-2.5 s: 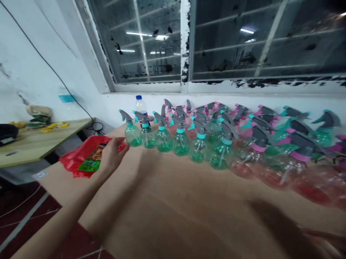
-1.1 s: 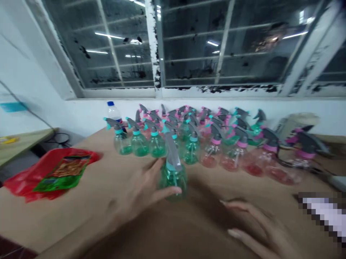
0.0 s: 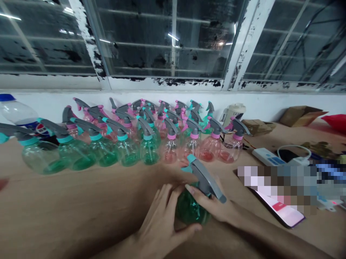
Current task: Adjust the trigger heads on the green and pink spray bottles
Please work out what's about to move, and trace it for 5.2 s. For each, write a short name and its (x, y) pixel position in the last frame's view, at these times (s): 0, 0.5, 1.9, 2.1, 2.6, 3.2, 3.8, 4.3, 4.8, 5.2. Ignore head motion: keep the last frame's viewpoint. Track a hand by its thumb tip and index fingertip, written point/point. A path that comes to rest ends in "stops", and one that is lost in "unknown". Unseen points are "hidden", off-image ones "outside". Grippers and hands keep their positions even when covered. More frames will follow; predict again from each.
green spray bottle with grey trigger: (194, 200) (189, 197) (184, 192) (185, 191) (183, 187) (187, 194) (188, 194) stops
left hand: (199, 228)/(189, 188) (192, 221)/(183, 185) (188, 215)/(177, 180) (189, 214)/(176, 179) (186, 207)/(175, 175) (193, 223)/(180, 184) (167, 196)/(165, 176) (155, 179)/(156, 173) (158, 184)/(161, 174) (159, 184)/(161, 174)
right hand: (188, 188)/(183, 179) (181, 186)/(183, 176) (192, 201)/(179, 154) (203, 206)/(181, 158) (200, 202)/(183, 154) (178, 186)/(176, 167) (185, 181)/(175, 169) (180, 179)/(177, 170) (180, 182)/(177, 174) (182, 182)/(174, 164)

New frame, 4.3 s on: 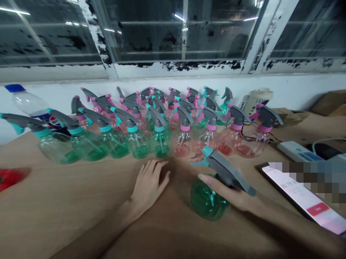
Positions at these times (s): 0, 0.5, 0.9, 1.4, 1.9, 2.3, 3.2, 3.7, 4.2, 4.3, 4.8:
green spray bottle with grey trigger: (211, 193) (213, 195) (213, 194) (213, 194) (212, 194) (213, 194) (215, 195) (215, 186) stops
left hand: (167, 172)/(168, 165) (170, 177)/(173, 167) (171, 177)/(173, 167) (171, 176)/(173, 167) (171, 177)/(174, 168) (171, 176)/(173, 168) (170, 175)/(174, 165) (173, 179)/(176, 161) (183, 195)/(185, 169) (184, 196)/(185, 171) (184, 198)/(184, 175)
right hand: (201, 176)/(195, 165) (200, 179)/(195, 169) (202, 179)/(192, 159) (201, 180)/(191, 163) (202, 179)/(192, 165) (200, 180)/(190, 161) (200, 178)/(189, 163) (202, 170)/(194, 156) (202, 170)/(196, 154) (202, 171)/(196, 154) (200, 171)/(196, 158)

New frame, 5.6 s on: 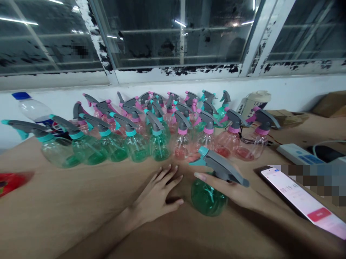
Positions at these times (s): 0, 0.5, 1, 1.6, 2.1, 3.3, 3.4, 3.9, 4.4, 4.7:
green spray bottle with grey trigger: (210, 190) (210, 192) (210, 194) (211, 194) (210, 195) (210, 195) (209, 195) (210, 195) stops
left hand: (181, 203)/(182, 177) (181, 201)/(183, 176) (178, 194)/(179, 170) (179, 196)/(180, 177) (177, 194)/(179, 172) (180, 210)/(184, 181) stops
right hand: (198, 174)/(190, 161) (197, 178)/(189, 164) (196, 181)/(187, 166) (197, 180)/(186, 161) (197, 180)/(186, 163) (198, 180)/(193, 173) (198, 180)/(194, 175) (198, 180)/(190, 169) (200, 177)/(198, 179) (197, 178)/(191, 169)

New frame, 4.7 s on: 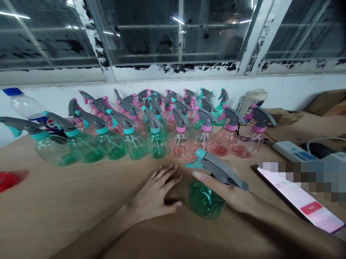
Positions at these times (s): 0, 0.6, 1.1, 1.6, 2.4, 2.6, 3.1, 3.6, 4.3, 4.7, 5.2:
green spray bottle with grey trigger: (208, 193) (208, 193) (208, 193) (208, 192) (185, 208) (158, 223) (36, 210) (31, 185) (25, 159) (22, 154) (22, 154)
green spray bottle with grey trigger: (54, 148) (54, 148) (54, 148) (54, 148) (54, 148) (54, 148) (54, 148) (54, 148) (54, 148) (54, 148) (47, 162)
right hand: (195, 174)/(188, 166) (195, 173)/(194, 172) (195, 176)/(187, 162) (196, 175)/(188, 167) (165, 204)/(165, 172) (120, 252)/(131, 178) (151, 218)/(150, 174) (165, 205)/(161, 187) (175, 203)/(171, 188) (183, 191)/(184, 179) (193, 199)/(194, 191)

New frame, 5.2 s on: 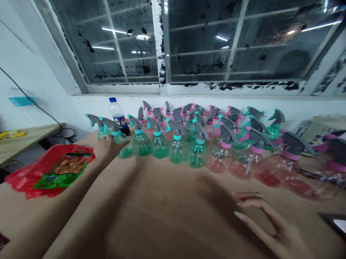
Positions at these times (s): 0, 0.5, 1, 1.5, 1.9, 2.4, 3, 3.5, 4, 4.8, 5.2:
green spray bottle with grey trigger: (123, 145) (155, 186) (230, 210) (223, 212) (215, 200) (215, 201) (215, 200) (221, 202) (217, 204) (228, 210) (230, 211)
left hand: (130, 139)/(114, 139) (157, 191)/(149, 176) (230, 233)/(237, 194) (252, 217)/(247, 184) (236, 189)/(239, 166) (232, 195)/(231, 164) (223, 188)/(230, 173) (241, 201)/(221, 154) (210, 232)/(209, 186) (219, 253)/(211, 191) (216, 238)/(212, 194)
right hand: (240, 215)/(241, 208) (245, 230)/(241, 221) (232, 243)/(229, 189) (212, 243)/(213, 191) (202, 229)/(205, 180) (216, 237)/(207, 181) (225, 251)/(216, 178) (227, 239)/(232, 175) (208, 216)/(224, 164) (219, 189)/(215, 172) (223, 195)/(215, 171)

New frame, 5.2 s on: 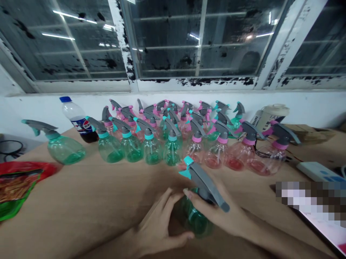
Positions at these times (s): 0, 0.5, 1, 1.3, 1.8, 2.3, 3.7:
green spray bottle with grey trigger: (197, 210) (199, 208) (201, 207) stops
left hand: (189, 239)/(185, 193) (195, 240)/(188, 192) (195, 237)/(191, 192) (195, 236)/(191, 193) (197, 240)/(192, 193) (198, 238)/(193, 193) (197, 237)/(193, 192)
right hand: (191, 194)/(182, 171) (192, 194)/(181, 171) (200, 192)/(187, 181) (189, 193)/(184, 177) (190, 189)/(183, 180) (195, 191)/(186, 182) (201, 191)/(193, 188)

